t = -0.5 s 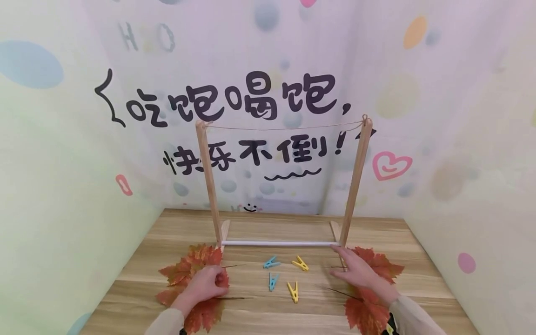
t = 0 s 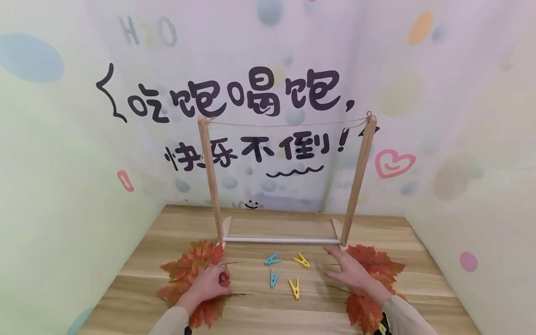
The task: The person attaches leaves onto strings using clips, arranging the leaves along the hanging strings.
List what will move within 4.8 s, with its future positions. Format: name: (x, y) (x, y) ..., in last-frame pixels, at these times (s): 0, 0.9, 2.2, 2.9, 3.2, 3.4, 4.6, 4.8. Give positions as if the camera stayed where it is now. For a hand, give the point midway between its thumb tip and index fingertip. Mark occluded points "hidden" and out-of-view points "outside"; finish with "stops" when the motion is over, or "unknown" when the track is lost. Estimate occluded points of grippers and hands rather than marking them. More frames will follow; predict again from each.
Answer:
red-orange maple leaf: (199, 307) (194, 302) (207, 298) (212, 274) (216, 267) (217, 266) (230, 220) (233, 210)
yellow clothespin: (301, 261) (301, 261) (302, 261) (300, 260) (300, 260) (299, 260) (307, 229) (305, 220)
left hand: (230, 285) (233, 294) (237, 275) (235, 243) (236, 234) (237, 232) (232, 188) (231, 177)
right hand: (322, 259) (305, 266) (299, 261) (297, 259) (296, 258) (296, 259) (300, 229) (302, 219)

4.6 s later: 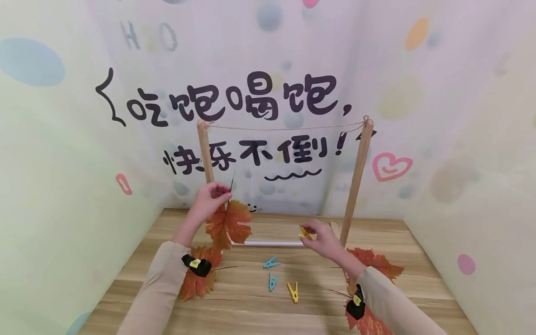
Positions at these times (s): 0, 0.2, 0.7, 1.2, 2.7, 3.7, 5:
red-orange maple leaf: (229, 223) (231, 213) (235, 195) (237, 188) (238, 183) stops
yellow clothespin: (305, 233) (303, 223) (295, 195) (282, 165) (244, 124) (235, 125) (236, 127)
left hand: (230, 192) (230, 181) (229, 159) (230, 151) stops
right hand: (299, 233) (301, 223) (293, 195) (281, 163) (249, 120) (239, 121) (264, 128)

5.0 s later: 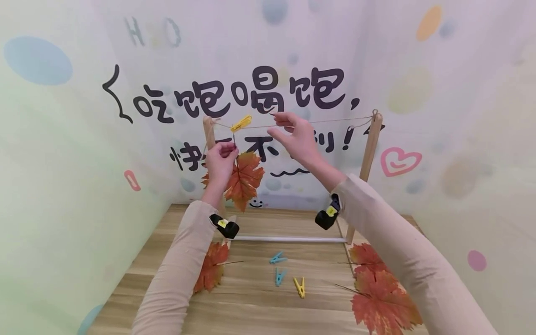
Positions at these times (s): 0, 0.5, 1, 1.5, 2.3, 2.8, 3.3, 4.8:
red-orange maple leaf: (211, 266) (211, 266) (211, 266) (211, 266) (211, 266) (211, 266) (203, 261) (258, 258)
left hand: (236, 147) (233, 151) (239, 172) (241, 203) (235, 245) (235, 259) (232, 265) (248, 239)
right hand: (270, 124) (294, 159) (308, 194) (318, 224) (304, 264) (304, 273) (300, 276) (295, 281)

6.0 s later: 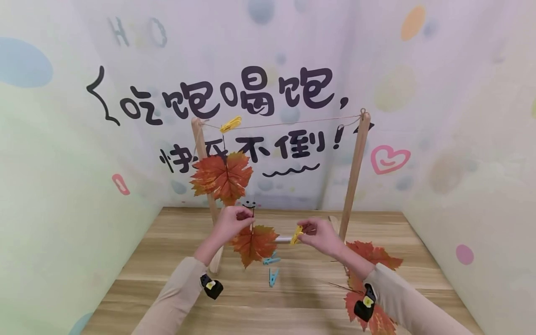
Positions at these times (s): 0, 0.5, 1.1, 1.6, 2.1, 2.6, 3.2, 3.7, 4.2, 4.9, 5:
red-orange maple leaf: (255, 244) (257, 226) (254, 196) (255, 185) (258, 184) (262, 183) (260, 183) stops
yellow clothespin: (296, 235) (298, 211) (297, 192) (295, 191) (287, 170) (282, 142) (274, 121) (265, 120) (262, 120) stops
left hand: (254, 218) (259, 198) (255, 162) (253, 151) (255, 147) stops
right hand: (296, 231) (300, 208) (299, 191) (297, 189) (290, 166) (284, 140) (278, 118) (270, 116) (268, 115) stops

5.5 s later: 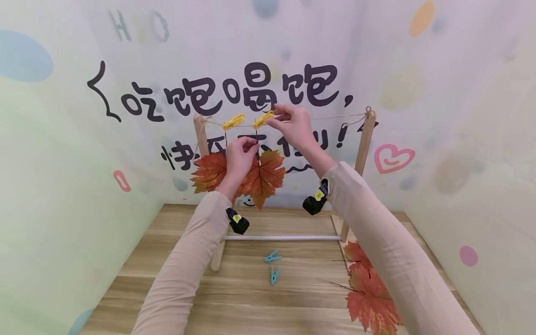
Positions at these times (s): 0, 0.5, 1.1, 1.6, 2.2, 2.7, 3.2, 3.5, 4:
red-orange maple leaf: (371, 300) (371, 300) (371, 300) (371, 300) (371, 300) (371, 300) (371, 300) (371, 300) (384, 301)
left hand: (258, 143) (258, 144) (252, 145) (261, 163) (273, 192) (269, 214) (267, 235) (268, 244) (268, 251)
right hand: (270, 114) (281, 123) (299, 158) (309, 184) (311, 216) (320, 246) (328, 271) (331, 279) (331, 284)

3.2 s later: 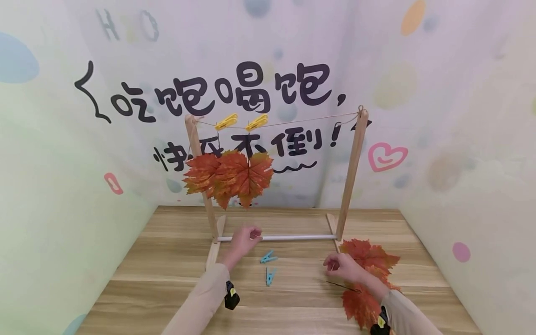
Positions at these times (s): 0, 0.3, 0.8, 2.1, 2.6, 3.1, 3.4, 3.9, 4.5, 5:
red-orange maple leaf: (363, 303) (363, 303) (375, 300) (375, 293) (368, 292) (362, 294) (360, 293) (346, 289) (326, 247) (318, 228)
blue clothespin: (270, 276) (270, 276) (270, 276) (269, 279) (269, 278) (266, 271) (270, 256) (274, 237) (270, 187) (272, 159)
left hand: (262, 235) (263, 244) (264, 251) (272, 269) (271, 273) (269, 263) (272, 251) (276, 229) (272, 179) (270, 150)
right hand: (324, 269) (327, 278) (326, 282) (326, 259) (319, 258) (316, 252) (312, 244) (303, 227) (302, 194) (300, 176)

